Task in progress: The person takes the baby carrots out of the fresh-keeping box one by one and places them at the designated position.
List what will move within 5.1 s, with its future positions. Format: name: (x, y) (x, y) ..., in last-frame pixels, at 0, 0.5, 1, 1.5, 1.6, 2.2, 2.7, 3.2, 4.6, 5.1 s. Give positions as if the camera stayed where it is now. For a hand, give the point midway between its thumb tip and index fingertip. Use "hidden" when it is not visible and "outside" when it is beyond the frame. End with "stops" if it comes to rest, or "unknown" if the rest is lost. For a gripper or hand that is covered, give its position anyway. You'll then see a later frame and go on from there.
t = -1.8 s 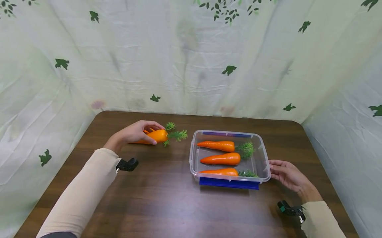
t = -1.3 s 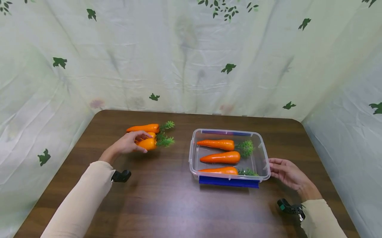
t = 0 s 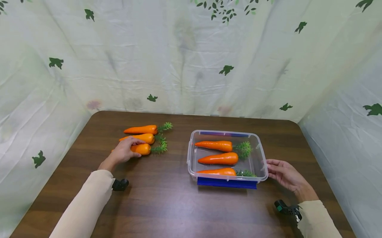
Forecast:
left hand: (137, 149) (137, 148) (136, 147) (147, 140) (153, 137) (197, 138) (219, 144) (229, 157) (222, 160) (225, 161)

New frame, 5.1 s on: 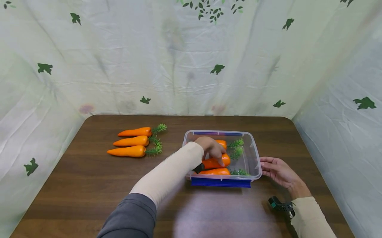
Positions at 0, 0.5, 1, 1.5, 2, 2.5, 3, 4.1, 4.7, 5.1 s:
toy carrot with green leaves: (217, 162) (217, 157) (209, 144) (182, 133) (154, 143) (136, 154) (127, 162) stops
left hand: (220, 160) (223, 157) (214, 147) (187, 135) (158, 144) (139, 155) (130, 162) (128, 162) stops

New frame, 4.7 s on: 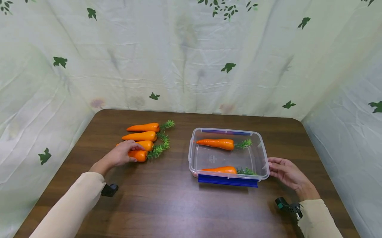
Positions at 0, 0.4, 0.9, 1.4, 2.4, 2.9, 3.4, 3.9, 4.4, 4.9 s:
toy carrot with green leaves: (222, 170) (222, 170) (222, 170) (222, 170) (222, 170) (222, 170) (221, 172) (223, 167) (227, 154) (213, 143)
left hand: (136, 156) (136, 155) (159, 141) (198, 138) (229, 162) (225, 170) (223, 171) (226, 168) (231, 156) (217, 144)

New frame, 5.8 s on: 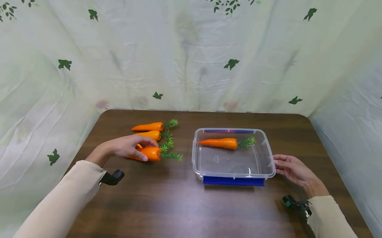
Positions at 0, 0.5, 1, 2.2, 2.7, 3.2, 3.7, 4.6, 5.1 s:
toy carrot with green leaves: (146, 153) (134, 159) (133, 165) (134, 164) (132, 164) (137, 161) stops
toy carrot with green leaves: (223, 143) (223, 143) (223, 143) (223, 143) (223, 143) (223, 143) (223, 143) (224, 143) (221, 156)
left hand: (148, 153) (134, 162) (133, 168) (132, 166) (129, 165) (144, 157) (195, 144) (229, 144) (223, 154)

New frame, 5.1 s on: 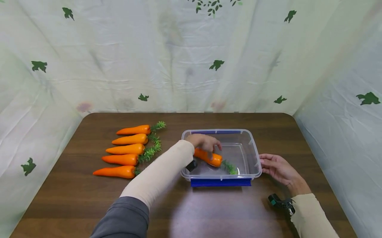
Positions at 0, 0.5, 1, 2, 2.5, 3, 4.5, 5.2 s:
toy carrot with green leaves: (209, 157) (209, 158) (211, 157) (220, 141) (193, 139) (150, 157) (113, 186) (113, 184)
left hand: (211, 155) (207, 159) (210, 159) (222, 144) (195, 141) (153, 160) (115, 188) (113, 186)

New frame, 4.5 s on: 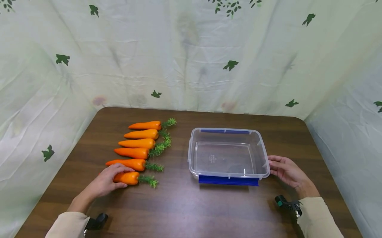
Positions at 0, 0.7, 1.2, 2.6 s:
left hand: (125, 179) (124, 177) (123, 178) (135, 159)
right hand: (261, 160) (262, 160) (261, 160) (270, 155)

